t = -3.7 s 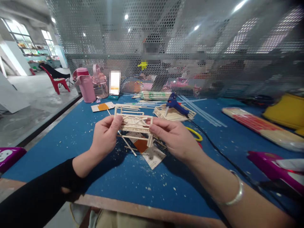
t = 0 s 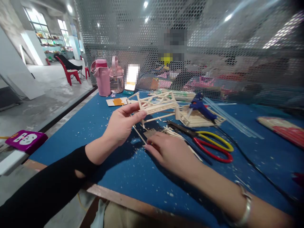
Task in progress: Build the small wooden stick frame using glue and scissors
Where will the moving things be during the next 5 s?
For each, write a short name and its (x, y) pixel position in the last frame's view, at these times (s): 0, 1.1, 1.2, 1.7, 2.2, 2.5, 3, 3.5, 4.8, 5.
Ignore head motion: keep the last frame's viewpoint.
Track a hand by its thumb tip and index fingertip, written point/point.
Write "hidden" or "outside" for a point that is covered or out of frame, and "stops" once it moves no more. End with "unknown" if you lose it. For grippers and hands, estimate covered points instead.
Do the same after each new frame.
wooden stick frame: (156, 108) (155, 114) (157, 114) (159, 122) (157, 123) (158, 124) (161, 123) (164, 127) (167, 125) (163, 124)
short wooden stick: (140, 136) (154, 142) (171, 147) (171, 126) (167, 127) (166, 129) (166, 128) (170, 126) (171, 127) (172, 128)
left hand: (151, 112)/(150, 105) (151, 117)/(151, 111) (154, 119)/(153, 113) (164, 130)/(159, 124) (166, 133)/(160, 127) (167, 132)/(163, 120) (161, 126)/(160, 125) (159, 125)/(154, 126) (162, 130)/(164, 123) (165, 133)/(167, 126)
right hand: (147, 145)/(149, 147) (163, 146)/(153, 141) (172, 145)/(158, 140) (179, 130)/(174, 126) (171, 129)/(166, 129) (166, 132)/(162, 131) (169, 127)/(163, 129) (184, 118)/(182, 121) (191, 122)/(189, 120) (180, 132)/(178, 131)

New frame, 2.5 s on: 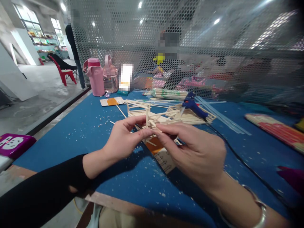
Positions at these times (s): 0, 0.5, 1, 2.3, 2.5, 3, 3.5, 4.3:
wooden stick frame: (150, 123) (152, 121) (155, 125) (158, 123) (154, 122) (152, 123) stops
short wooden stick: (157, 127) (159, 126) (164, 124) (167, 125) (168, 127) (165, 129) (159, 125) (160, 128)
left hand: (158, 130)/(154, 118) (152, 125)/(152, 123) (150, 123)/(146, 124) (153, 128)/(155, 122) (156, 132)/(158, 124) (158, 133)/(160, 126) (156, 131)/(157, 124) (158, 133)/(158, 125)
right hand: (157, 130)/(153, 129) (159, 126)/(154, 128) (174, 116)/(172, 119) (180, 119)/(178, 117) (170, 130)/(167, 129) (164, 129)/(167, 133) (165, 127)/(160, 126) (164, 128)/(163, 134)

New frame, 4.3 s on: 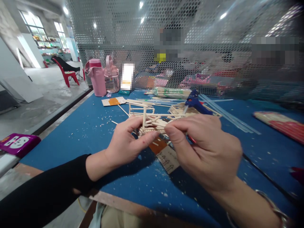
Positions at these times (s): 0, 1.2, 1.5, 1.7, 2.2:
short wooden stick: (159, 126) (156, 122) (154, 123) (154, 122) (156, 119)
left hand: (159, 132)/(159, 124) (141, 113)/(148, 120) (142, 113)/(148, 121) (136, 110)/(144, 116) (143, 120)/(146, 118)
right hand: (165, 127)/(164, 132) (172, 112)/(172, 117) (166, 115)/(169, 124) (167, 115)/(171, 125) (168, 114)/(171, 123)

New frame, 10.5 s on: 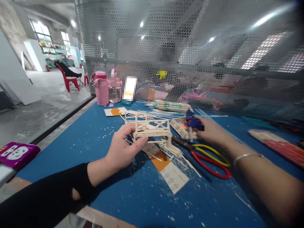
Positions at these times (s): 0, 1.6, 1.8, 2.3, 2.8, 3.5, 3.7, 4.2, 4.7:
wooden stick frame: (150, 129) (141, 136) (132, 122) (122, 107) (122, 103) (136, 123) (140, 125) (137, 126) (137, 125)
left hand: (145, 138)/(145, 131) (127, 121)/(124, 119) (116, 113)/(113, 113) (107, 108)/(104, 109) (105, 106)/(103, 107) (130, 128)/(128, 128) (136, 132)/(133, 127) (123, 131)/(121, 124) (135, 131)/(128, 128)
right hand: (195, 129)/(191, 120) (175, 136)/(171, 133) (186, 144)/(180, 143) (143, 151)/(144, 147) (133, 132)/(135, 127) (156, 159)/(159, 155) (161, 156)/(158, 149) (164, 152)/(159, 151) (158, 163)/(155, 152)

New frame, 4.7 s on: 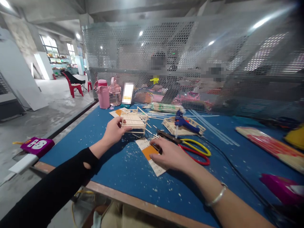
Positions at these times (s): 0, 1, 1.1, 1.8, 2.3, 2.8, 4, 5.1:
scissors with red and yellow handles: (189, 147) (200, 151) (204, 157) (223, 169) (210, 174) stops
thin dark blue pen: hidden (182, 157) (182, 157) (182, 157) (179, 153) (175, 150) (179, 131) (185, 145)
left hand: (131, 128)/(126, 125) (127, 124)/(123, 123) (127, 124)/(123, 122) (125, 130)/(123, 126) (127, 130)/(125, 124) (143, 147)/(148, 144) (166, 144)/(168, 148) (128, 125)/(127, 124)
right hand: (151, 154)/(149, 146) (207, 154)/(195, 147) (214, 158)/(203, 152) (217, 167)/(219, 162) (180, 138)/(176, 140) (178, 151)/(177, 152) (186, 138)/(183, 133) (151, 159)/(147, 159)

